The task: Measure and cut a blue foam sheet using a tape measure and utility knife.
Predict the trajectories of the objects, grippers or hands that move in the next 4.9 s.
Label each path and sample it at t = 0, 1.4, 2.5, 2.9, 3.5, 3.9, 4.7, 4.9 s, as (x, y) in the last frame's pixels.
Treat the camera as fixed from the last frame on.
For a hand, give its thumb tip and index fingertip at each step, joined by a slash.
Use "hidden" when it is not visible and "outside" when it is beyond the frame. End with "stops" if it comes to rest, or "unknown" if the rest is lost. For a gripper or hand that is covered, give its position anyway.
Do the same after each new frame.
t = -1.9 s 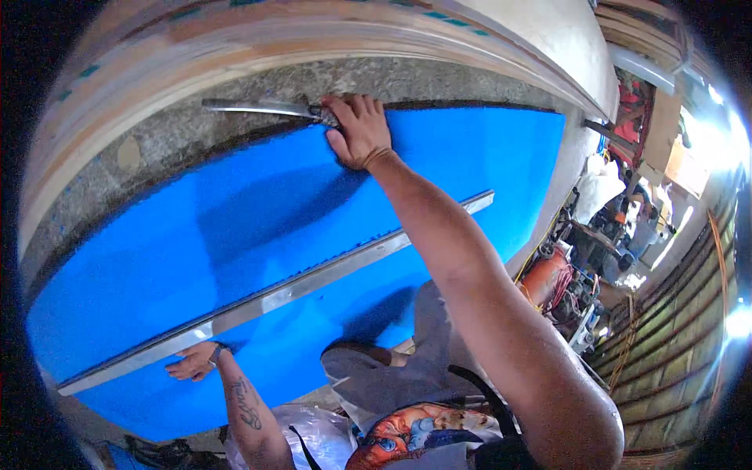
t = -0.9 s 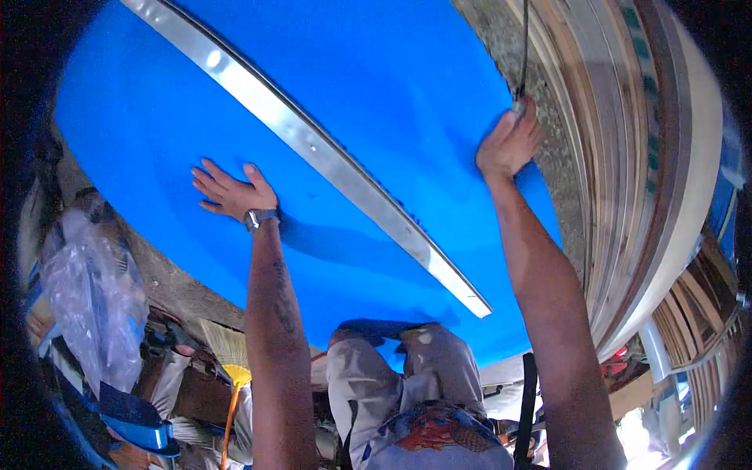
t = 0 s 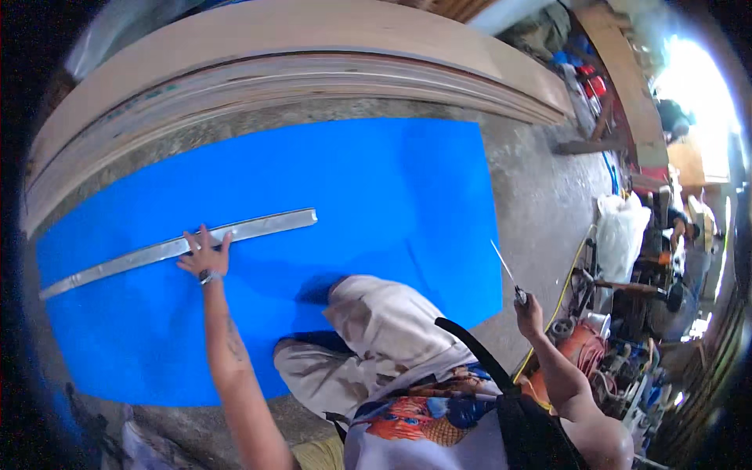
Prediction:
long-bladed knife with wrapped handle: (510, 277) (519, 195) (543, 198) (524, 200) stops
long metal straightedge: (182, 247) (279, 255) (305, 239) (358, 237) (360, 233) (368, 234) stops
left hand: (229, 239)/(201, 226) (219, 239)/(199, 276) (220, 232)/(203, 255) (188, 255)/(179, 272) (181, 256)/(171, 270) (187, 254)/(176, 269) (195, 248)/(183, 267) (194, 249)/(183, 266)
right hand: (513, 299)/(518, 294) (507, 193)/(513, 194) (521, 198)/(515, 199) (500, 199)/(499, 198) stops

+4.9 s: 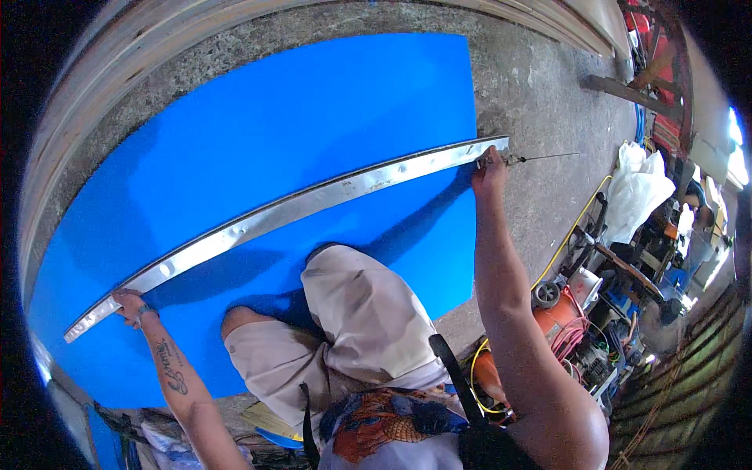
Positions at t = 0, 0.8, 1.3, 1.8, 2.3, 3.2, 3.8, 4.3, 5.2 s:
long-bladed knife with wrapped handle: (531, 159) (530, 149) (543, 143) (529, 148) (149, 245) (108, 299) (459, 156) (578, 143) (605, 134)
long metal straightedge: (282, 213) (197, 249) (180, 248) (181, 263) (175, 243) (147, 257) (250, 218) (270, 214) hidden
right hand: (496, 147)/(492, 145) (491, 142)/(480, 138) (504, 137)/(494, 134) (500, 140)/(490, 137) (191, 253)/(172, 236) (116, 294)/(117, 286) (483, 166)/(467, 155) (594, 154)/(580, 142) (583, 174)/(589, 163)

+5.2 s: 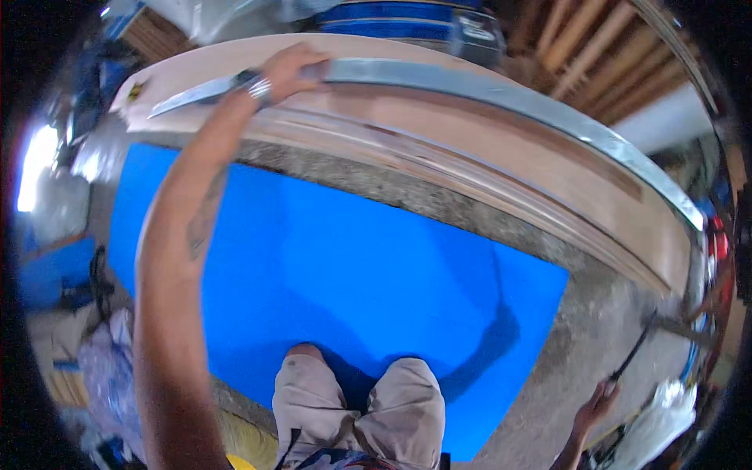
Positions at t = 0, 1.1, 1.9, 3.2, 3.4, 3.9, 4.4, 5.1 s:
long-bladed knife with wrapped handle: (629, 358) (248, 228) (250, 179) (121, 181) (121, 181) (122, 179) (125, 179) (128, 178)
long metal straightedge: (441, 80) (119, 177) stops
left hand: (320, 91)/(327, 60) (239, 264)/(214, 269) (139, 241)/(131, 249) (147, 244)/(140, 253) stops
right hand: (602, 385)/(611, 379) (261, 253)/(265, 232) (253, 196)/(254, 184) (127, 184)/(126, 177) stops

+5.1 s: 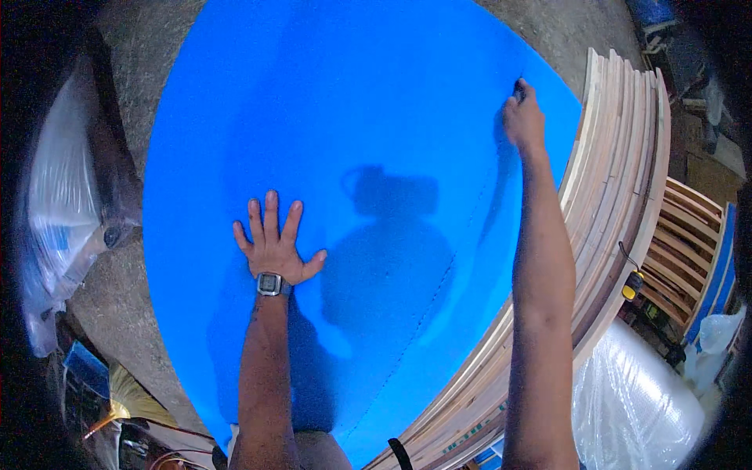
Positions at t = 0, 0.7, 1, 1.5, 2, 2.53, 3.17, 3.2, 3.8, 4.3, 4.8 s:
long-bladed knife with wrapped handle: (519, 87) (510, 127) (500, 155) (482, 202) (464, 248) (442, 288) (422, 328) (420, 329) (406, 354) (552, 172) (530, 68)
right hand: (515, 97)/(527, 81) (503, 146)/(517, 122) (495, 176)/(511, 149) (475, 225)/(494, 196) (454, 268)/(475, 240) (432, 309)/(452, 283) (411, 347)/(429, 326) (409, 349)/(427, 329) (395, 376)/(411, 356) (519, 208)/(550, 190) (516, 93)/(535, 76)

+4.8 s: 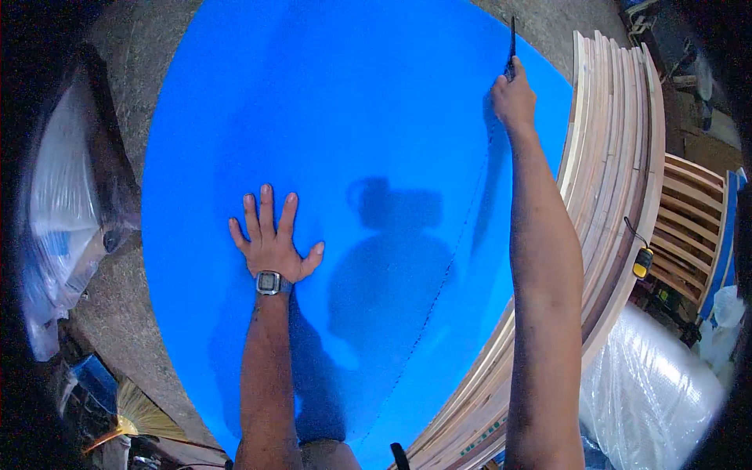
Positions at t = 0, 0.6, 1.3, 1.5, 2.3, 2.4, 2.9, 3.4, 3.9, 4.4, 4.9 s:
long-bladed knife with wrapped handle: (512, 52) (515, 63) (419, 345) (415, 354) (415, 354) (415, 354) (415, 354) (421, 335) (402, 369) (393, 389) (383, 408)
left hand: (320, 237)/(290, 192) (320, 234)/(291, 188) (315, 222)/(293, 180) (308, 222)/(286, 181) (291, 255)/(273, 217) (295, 344)/(274, 321) (282, 383)/(270, 370) (286, 388)/(273, 373) (285, 387)/(273, 374) (283, 388)/(272, 376) (282, 390)/(273, 382)
right hand: (502, 77)/(519, 60) (502, 74)/(510, 56) (406, 353)/(423, 330) (400, 377)/(424, 357) (375, 390)/(397, 381) (382, 388)/(404, 381) (408, 356)/(441, 339) (418, 336)/(435, 314) (401, 372)/(417, 354) (389, 394)/(405, 379) (377, 412)/(392, 400)

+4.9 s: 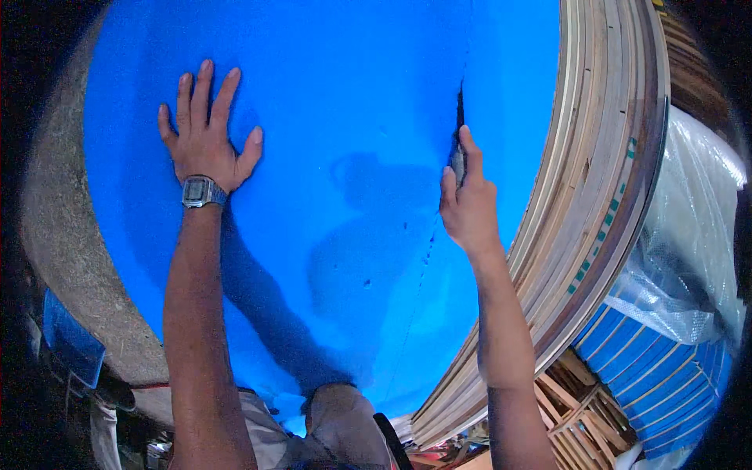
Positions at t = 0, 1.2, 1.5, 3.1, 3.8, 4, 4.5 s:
long-bladed knife with wrapped handle: (459, 132) (428, 260) (423, 276) (399, 352) outside outside outside
left hand: (256, 123)/(237, 68) (226, 110)/(222, 62) unknown
right hand: (447, 173)/(469, 132) (415, 292)/(434, 258) (410, 305)/(429, 276) (396, 380)/(406, 360) outside outside outside

